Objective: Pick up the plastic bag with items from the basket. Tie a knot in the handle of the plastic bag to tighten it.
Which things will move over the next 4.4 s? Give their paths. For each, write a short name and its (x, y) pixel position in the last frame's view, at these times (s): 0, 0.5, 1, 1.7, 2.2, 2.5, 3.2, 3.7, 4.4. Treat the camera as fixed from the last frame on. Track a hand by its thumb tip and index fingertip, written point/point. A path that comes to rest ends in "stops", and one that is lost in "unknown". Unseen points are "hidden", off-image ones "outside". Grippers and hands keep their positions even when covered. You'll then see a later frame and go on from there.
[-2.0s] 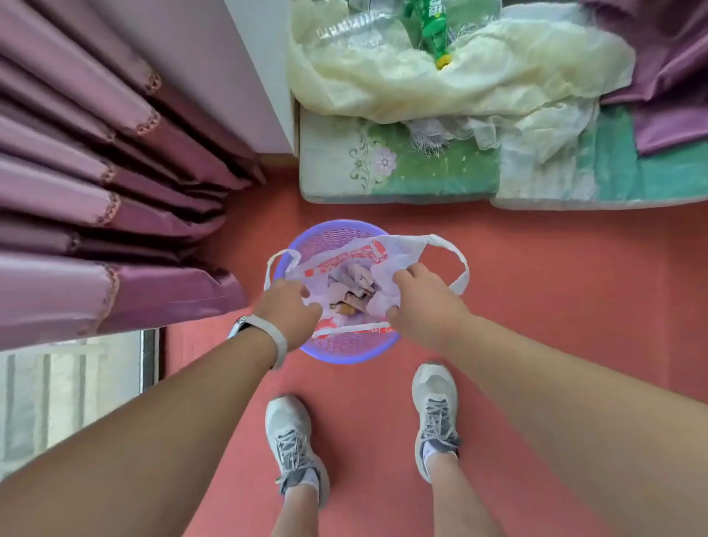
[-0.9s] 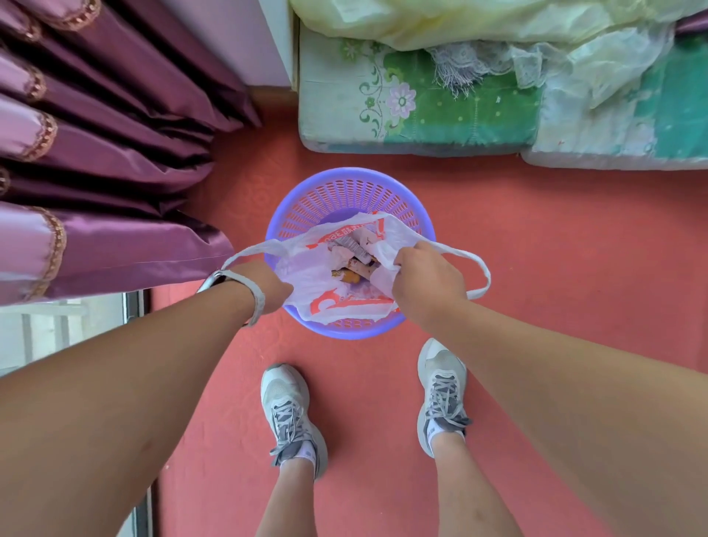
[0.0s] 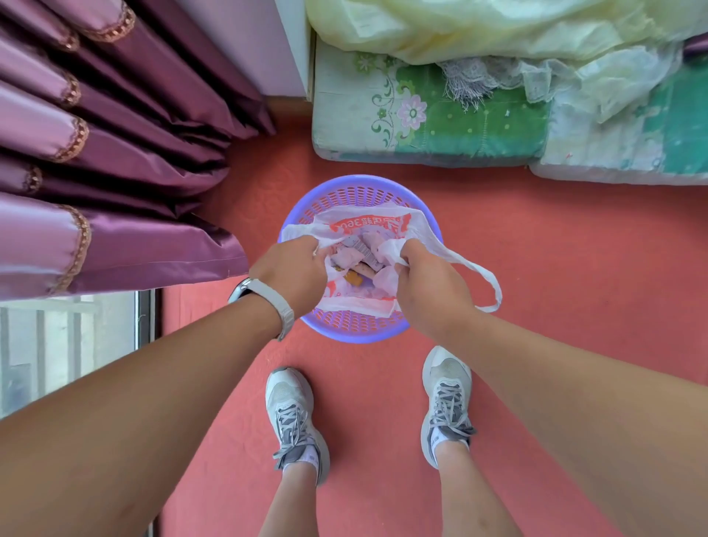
white plastic bag with red print: (361, 260) (350, 224) hidden hidden hidden hidden hidden hidden hidden
left hand: (318, 246)/(317, 262) (282, 201)/(259, 249) unknown
right hand: (407, 269)/(406, 266) (429, 231)/(430, 233) unknown

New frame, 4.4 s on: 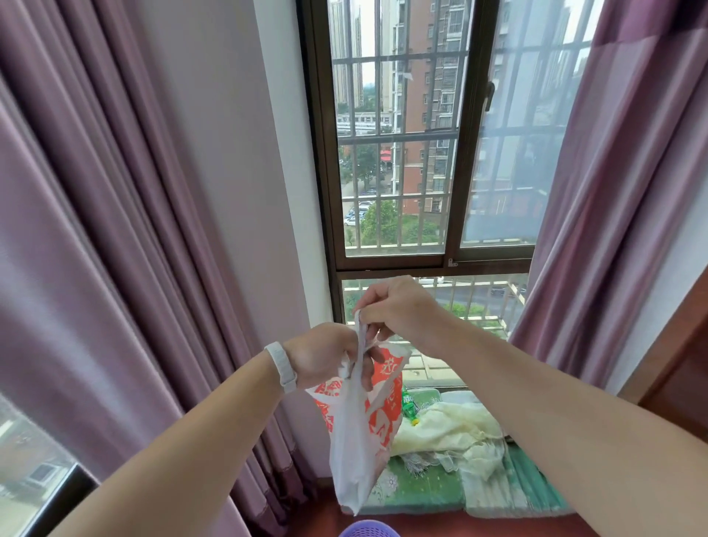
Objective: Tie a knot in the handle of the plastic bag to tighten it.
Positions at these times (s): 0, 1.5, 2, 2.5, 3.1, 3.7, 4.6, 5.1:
white plastic bag with red print: (360, 423) (342, 413) (349, 400) (344, 400) (347, 407) (350, 396) (366, 383) (423, 428)
left hand: (356, 361)/(376, 368) (335, 315)/(337, 329) (343, 306)/(355, 310) (340, 314)/(355, 316) (320, 319)/(327, 322) (287, 359)/(292, 360) (327, 295)/(330, 292) (400, 274)/(409, 277)
right hand: (367, 319)/(359, 319) (363, 319)/(344, 330) (341, 295)/(342, 316) (361, 303)/(365, 319) (379, 287)/(377, 289) (448, 310)/(442, 308) (385, 266)/(386, 282) (402, 277)/(405, 289)

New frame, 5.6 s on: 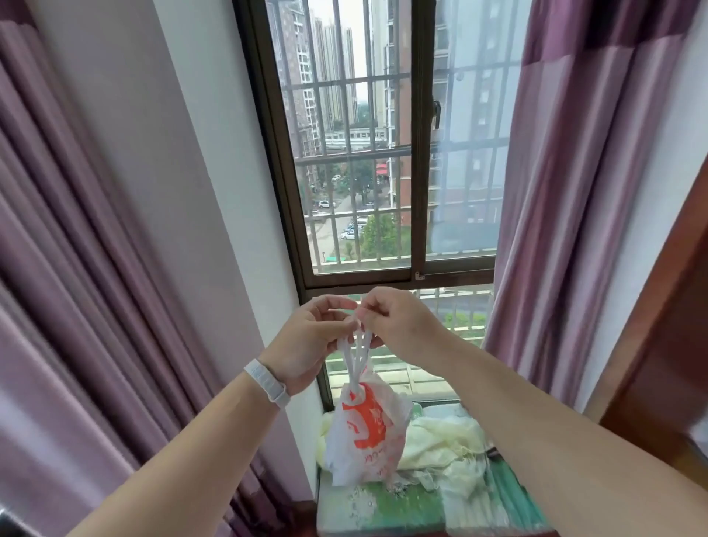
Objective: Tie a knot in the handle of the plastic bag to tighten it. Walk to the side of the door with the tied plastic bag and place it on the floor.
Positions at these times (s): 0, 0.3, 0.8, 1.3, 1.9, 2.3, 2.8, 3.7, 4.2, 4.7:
white plastic bag with red print: (366, 427) (374, 443) outside hidden hidden hidden hidden hidden hidden hidden
left hand: (359, 326)/(358, 311) (378, 328)/(378, 319) (433, 424)/(436, 410) unknown
right hand: (359, 309)/(360, 320) (385, 321)/(384, 333) (462, 428)/(456, 441) unknown

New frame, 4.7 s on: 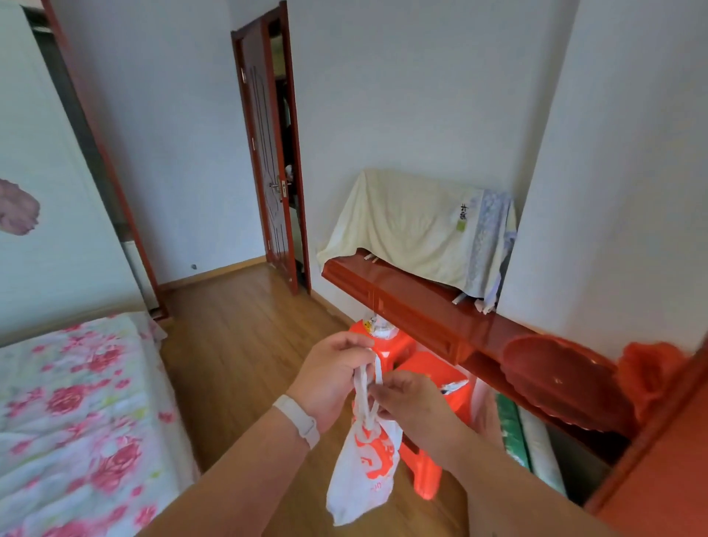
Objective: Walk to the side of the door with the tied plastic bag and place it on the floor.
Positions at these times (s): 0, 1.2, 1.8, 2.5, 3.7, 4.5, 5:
white plastic bag with red print: (366, 465) (334, 279) (260, 255) (272, 231) (253, 208) (277, 215) (286, 231)
left hand: (373, 355)/(377, 348) (319, 239)/(321, 235) (265, 217)/(268, 215) (264, 206)/(266, 204) (259, 195)/(262, 193) (279, 209)/(282, 208) (289, 227)/(292, 226)
right hand: (369, 383)/(365, 399) (325, 253)/(324, 260) (269, 231)/(268, 236) (268, 216)/(268, 220) (262, 203)/(260, 205) (282, 216)/(280, 217) (291, 231)/(289, 229)

